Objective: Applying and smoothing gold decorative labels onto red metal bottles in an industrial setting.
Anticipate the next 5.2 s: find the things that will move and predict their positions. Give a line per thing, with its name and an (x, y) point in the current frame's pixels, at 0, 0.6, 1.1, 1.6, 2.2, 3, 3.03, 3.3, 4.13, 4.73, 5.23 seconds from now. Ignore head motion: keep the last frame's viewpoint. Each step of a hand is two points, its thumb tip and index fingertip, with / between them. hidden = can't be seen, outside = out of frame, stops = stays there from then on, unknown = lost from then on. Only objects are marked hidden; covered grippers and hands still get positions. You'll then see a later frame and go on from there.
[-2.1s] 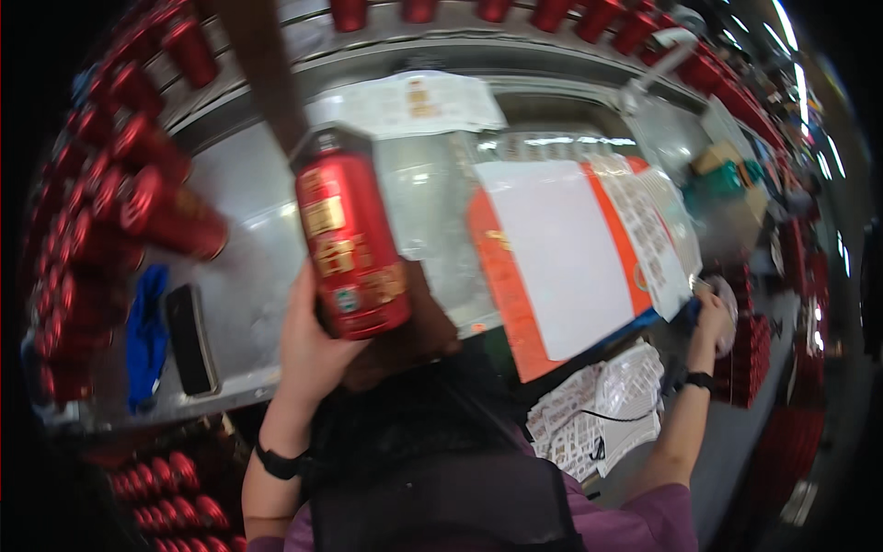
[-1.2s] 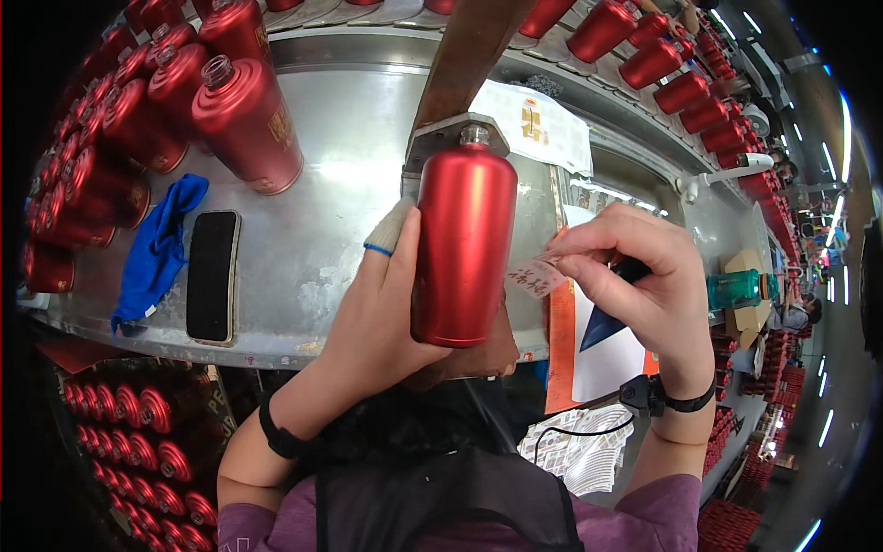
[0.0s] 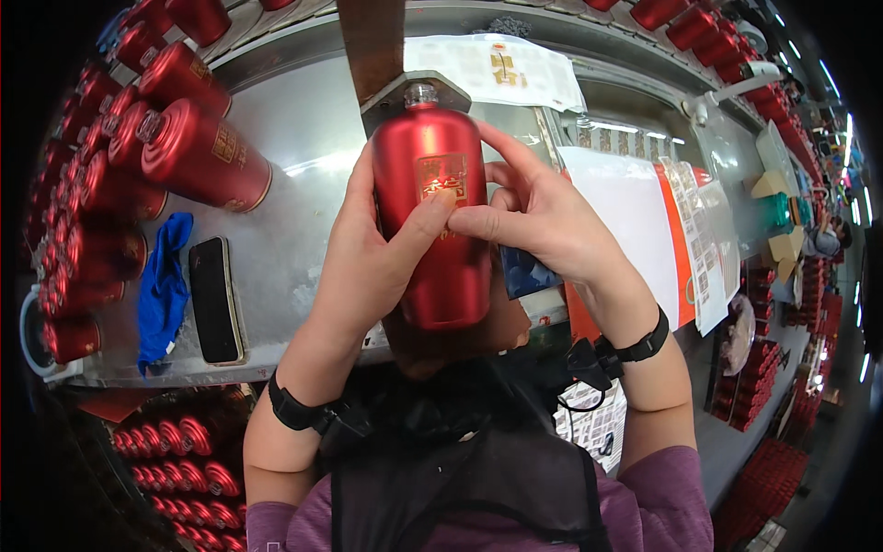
red metal bottle: (433, 214) (430, 213) (429, 213) (429, 212) (432, 223) (425, 215) (428, 216) (429, 212) (432, 202) (414, 203) (423, 209)
gold square character label: (441, 190) (434, 194) (431, 195) (427, 199) (428, 213) (421, 188) (424, 199) (416, 192) hidden hidden hidden
dark blue scraper card: (527, 270) (518, 266) (514, 267) (520, 255) (437, 163) (455, 231) (474, 181) (501, 134) (729, 294) (711, 305) (717, 303)
left hand: (444, 195)/(408, 138) (434, 186)/(408, 140) (423, 190)/(403, 142) (429, 206)/(397, 141) (449, 235)/(405, 145) (448, 327)/(357, 193) (448, 325)/(359, 191) (437, 319)/(360, 198) (424, 293)/(360, 205) (392, 286)/(350, 206) (414, 299)/(353, 213)
right hand: (455, 221)/(471, 133) (451, 209)/(462, 134) (447, 223)/(458, 136) (472, 189)/(471, 127) (465, 149)/(448, 116) (479, 178)/(456, 149) (473, 198)/(450, 170) (481, 184)/(467, 154) (746, 281)/(736, 271) (724, 281)/(714, 287) (725, 280)/(720, 285)

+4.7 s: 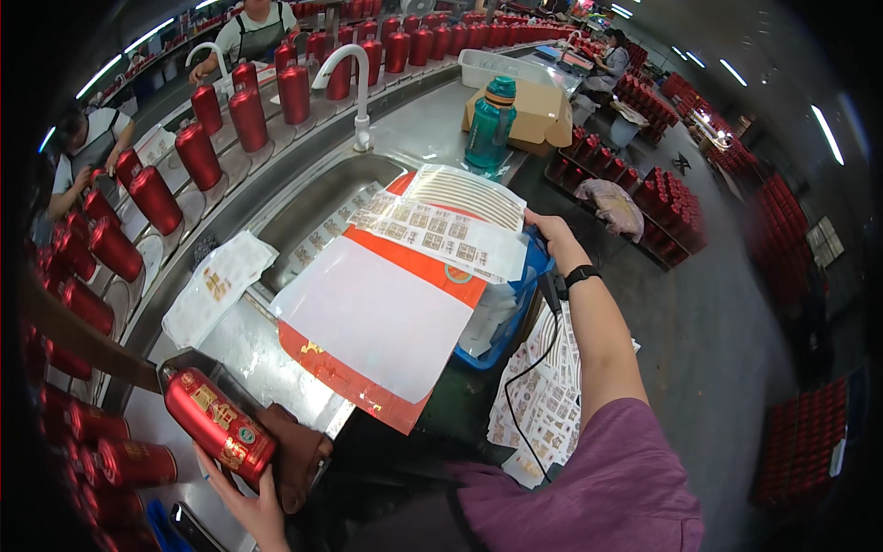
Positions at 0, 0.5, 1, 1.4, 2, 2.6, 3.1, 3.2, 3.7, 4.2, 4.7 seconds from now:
dark blue scraper card: (534, 236) (539, 227) (528, 211) (543, 216) (508, 266) (406, 397) (334, 476) (333, 469) (326, 451) stops
thin gold strip label: hidden hidden hidden hidden hidden (310, 460) (290, 475) (285, 472) (271, 459) stops
left hand: (259, 469)/(197, 445) (274, 468)/(202, 448) (268, 466)/(203, 447) (265, 466)/(203, 446) (318, 502)/(232, 426) (284, 517)/(282, 511) (291, 488)/(283, 481) (281, 487)/(273, 480) (264, 474)/(258, 472) stops
right hand: (522, 209)/(522, 221) (524, 206)/(527, 213) (513, 189)/(521, 199) (526, 195)/(533, 201) (346, 370)/(338, 361) (358, 384)/(357, 383) (297, 482)/(283, 467) (292, 468)/(289, 459) (280, 449)/(291, 440) stops

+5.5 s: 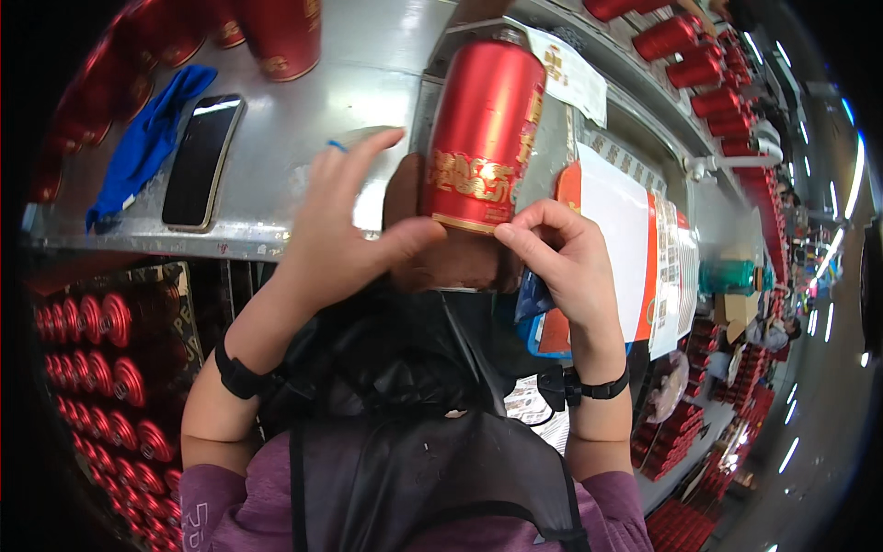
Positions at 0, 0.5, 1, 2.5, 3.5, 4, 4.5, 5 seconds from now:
red metal bottle: (486, 135) (489, 132) (488, 136) (475, 135) (466, 132) (466, 134) (461, 131) (463, 127)
dark blue scraper card: (535, 293) (542, 286) (542, 286) (551, 294) (557, 307) (558, 311) (533, 295) (524, 289)
left hand: (421, 221)/(400, 138) (434, 221)/(427, 148) (402, 265)/(433, 241) (436, 226)/(446, 133) (430, 222)/(480, 137) (440, 224)/(449, 126) (429, 230)/(426, 135) (441, 276)/(479, 265)
right hand: (499, 231)/(508, 242) (510, 230)/(519, 236) (505, 229)/(517, 240) (509, 232)/(516, 242) (513, 255)/(527, 258) (516, 250)/(524, 259) (494, 236)/(503, 245) (486, 234)/(490, 239)

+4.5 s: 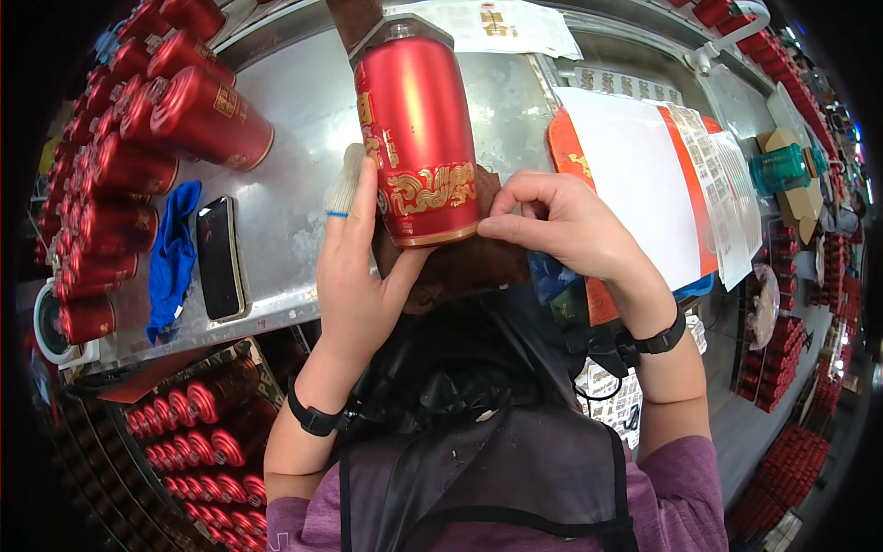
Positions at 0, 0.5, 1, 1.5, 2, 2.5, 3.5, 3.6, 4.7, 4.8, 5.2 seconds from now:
gold square character label: hidden hidden hidden hidden (458, 107) (453, 109) (410, 110) (411, 110) (405, 108) (399, 108) (377, 112)
dark blue scraper card: (552, 273) (541, 269) (563, 281) (556, 277) (541, 267) (536, 272) (556, 289) (556, 288) (548, 281) (546, 281) (536, 281)
left hand: (424, 246)/(373, 165) (452, 285)/(478, 265) (417, 242)/(390, 166) unknown
right hand: (488, 227)/(503, 232) (479, 229)/(489, 231) (500, 230)/(510, 236) (496, 229)/(507, 233) (480, 222)/(491, 228) (476, 221)/(484, 229) (492, 234)/(501, 241) (493, 234)/(501, 238) (484, 228)/(492, 234) stops

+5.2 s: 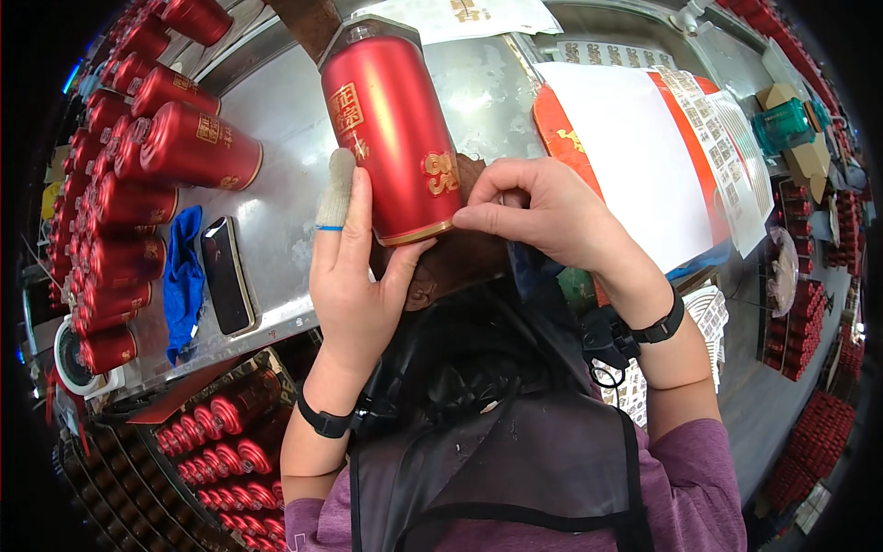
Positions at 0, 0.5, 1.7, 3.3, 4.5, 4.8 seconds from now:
gold square character label: (349, 119) (332, 124) hidden hidden hidden hidden
dark blue scraper card: (533, 266) (532, 261) (519, 263) (493, 236) stops
left hand: (423, 239)/(363, 167) (400, 233)/(336, 171) (417, 224)/(341, 156) (415, 278)/(416, 241) (418, 276)/(416, 235) unknown
right hand: (461, 218)/(478, 223) (465, 206)/(453, 174) (456, 210)/(445, 173) (494, 239)/(480, 199) stops

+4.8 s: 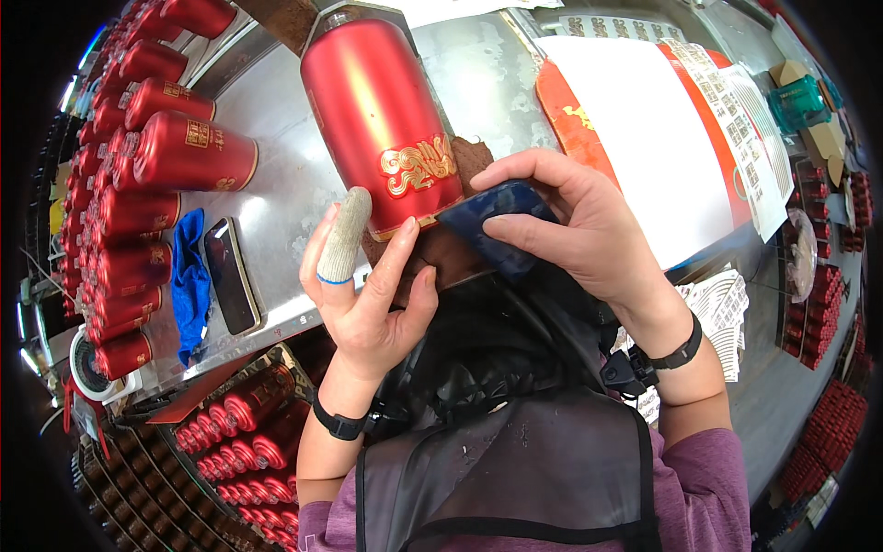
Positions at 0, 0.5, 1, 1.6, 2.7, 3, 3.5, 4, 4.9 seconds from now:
dark blue scraper card: (499, 224) (494, 231) (498, 225) (513, 215) (478, 104) (486, 91) (493, 85) (478, 105) (464, 129)
thin gold strip label: (404, 228) (404, 229) (405, 227) (424, 220) (439, 213) (435, 214) stops
right hand: (495, 227)/(479, 183) (489, 234)/(470, 188) (489, 229)/(474, 185) (503, 211)/(489, 177) (376, 85)/(391, 108) (367, 92)/(402, 87) (380, 72)/(411, 95) (371, 89)/(384, 101) (358, 126)/(382, 100)

